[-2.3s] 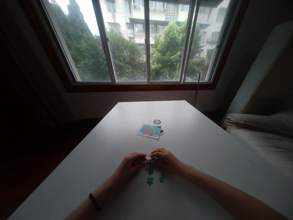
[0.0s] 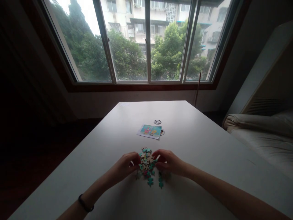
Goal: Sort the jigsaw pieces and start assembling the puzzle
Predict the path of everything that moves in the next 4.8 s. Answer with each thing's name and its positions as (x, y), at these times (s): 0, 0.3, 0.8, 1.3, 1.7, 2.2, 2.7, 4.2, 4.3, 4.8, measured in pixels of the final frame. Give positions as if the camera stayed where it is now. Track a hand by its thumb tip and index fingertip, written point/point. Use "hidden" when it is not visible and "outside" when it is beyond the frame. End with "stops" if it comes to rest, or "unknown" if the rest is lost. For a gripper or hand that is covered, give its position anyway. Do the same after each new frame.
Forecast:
pile of jigsaw pieces: (148, 165) (146, 161) (145, 161) (145, 159) (146, 159) (141, 155) (123, 163) (124, 163) (124, 163) (126, 165)
left hand: (138, 167)/(139, 167) (147, 187)/(152, 182) (144, 189)/(148, 184) (144, 185)/(147, 183) (149, 182)/(157, 163) (146, 167)/(151, 163) (167, 216)/(166, 218) (145, 164)/(145, 148) (145, 164)/(145, 148) (129, 146)/(128, 139)
right hand: (156, 165)/(153, 158) (157, 155)/(157, 154) (165, 184)/(165, 169) (154, 176)/(163, 171) (155, 164)/(164, 169) (155, 159)/(153, 150) (128, 171)/(125, 156) (177, 137)/(181, 129) (173, 141)/(173, 132) (145, 178)/(142, 153)

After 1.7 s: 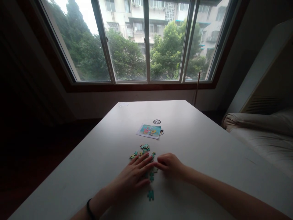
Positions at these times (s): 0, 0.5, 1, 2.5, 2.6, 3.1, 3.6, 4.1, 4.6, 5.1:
pile of jigsaw pieces: (145, 159) (140, 155) (122, 163) (123, 163) (123, 163) (125, 165) (116, 172) (122, 166) (123, 166) (130, 159)
cartoon picture card: (149, 131) (149, 131) (149, 131) (149, 131) (149, 131) (149, 131) (149, 131) (149, 131) (141, 136) (139, 138)
left hand: (148, 181)/(156, 163) (145, 166)/(150, 163) (166, 216)/(165, 218) (144, 164)/(144, 148) (144, 163)/(144, 148) (128, 146)/(127, 139) (125, 147)/(129, 143) (128, 148)/(132, 146) (128, 147)/(132, 141) (130, 148)/(134, 143)
right hand: (154, 163)/(163, 169) (154, 158)/(152, 150) (127, 171)/(124, 156) (176, 137)/(180, 129) (172, 140)/(172, 132) (144, 178)/(141, 153) (116, 175)/(118, 152) (146, 189)/(141, 165) (149, 157)/(148, 142) (150, 159)/(147, 146)

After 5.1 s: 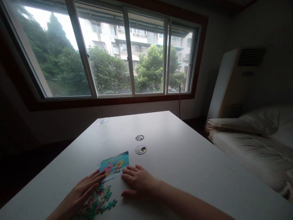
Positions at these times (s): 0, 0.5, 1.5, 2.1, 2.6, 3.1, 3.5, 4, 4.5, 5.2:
pile of jigsaw pieces: (96, 201) (93, 202) outside outside outside outside stops
left hand: (97, 185)/(105, 174) (97, 185)/(105, 174) (72, 184)/(89, 175) (78, 198)/(89, 185) (63, 212)/(79, 193) (71, 201)/(85, 187) (74, 201)/(88, 190) (77, 198)/(86, 187) (82, 196)/(84, 192) (80, 198)/(83, 194)
right hand: (121, 199)/(120, 177) (121, 196)/(120, 177) (115, 204)/(114, 179) (103, 211)/(97, 214) (97, 207)/(90, 200) (86, 205)/(88, 197) (84, 205)/(84, 201) (93, 193)/(92, 195) stops

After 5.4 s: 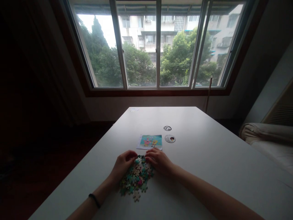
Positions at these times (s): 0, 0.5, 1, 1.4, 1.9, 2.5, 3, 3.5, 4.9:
left hand: (137, 157)/(137, 157) (142, 160)/(141, 160) (141, 159)/(142, 159) (131, 154)/(131, 154) (133, 163)/(135, 160) (137, 161)/(132, 163) (142, 165)/(140, 170) (142, 166)/(141, 169) (143, 167)/(141, 167)
right hand: (147, 159)/(144, 159) (147, 160)/(147, 161) (147, 159)/(147, 161) (150, 149)/(149, 154) (151, 149)/(149, 156) (148, 155)/(147, 157) (144, 172)/(146, 167) (147, 168)/(146, 167) (147, 166)/(148, 167)

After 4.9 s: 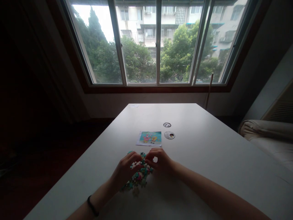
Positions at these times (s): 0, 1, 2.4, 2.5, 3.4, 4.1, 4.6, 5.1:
pile of jigsaw pieces: (137, 175) (137, 175) (137, 175) (137, 175) (137, 175) (137, 175) (137, 175) (139, 168)
teal jigsaw piece: hidden hidden hidden hidden hidden (144, 159) (161, 151) (167, 153)
teal jigsaw piece: hidden hidden hidden hidden hidden (145, 160) (165, 154) (175, 155)
left hand: (141, 164)/(140, 163) (142, 162)/(144, 155) (131, 154)/(133, 152) (131, 154)/(132, 153) (127, 154)/(131, 153) (141, 167)/(146, 165) (143, 164)/(148, 160) (150, 189)/(158, 167)
right hand: (146, 162)/(147, 164) (145, 160)/(147, 162) (148, 150)/(148, 155) (148, 150)/(148, 155) (148, 150)/(148, 156) (145, 163)/(143, 158) (163, 153)/(162, 150) (170, 151)/(168, 145)

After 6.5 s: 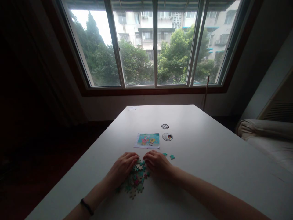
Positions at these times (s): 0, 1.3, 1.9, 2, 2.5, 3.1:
left hand: (136, 161)/(141, 159) (146, 151)/(144, 153) (147, 156)/(145, 158) (147, 158)/(145, 159) (145, 155)/(144, 158) (143, 152)/(142, 155)
right hand: (147, 161)/(144, 162) (149, 154)/(149, 156) (150, 153)/(150, 156) (149, 154)/(150, 157) (148, 153)/(148, 156) (149, 159)/(148, 161)

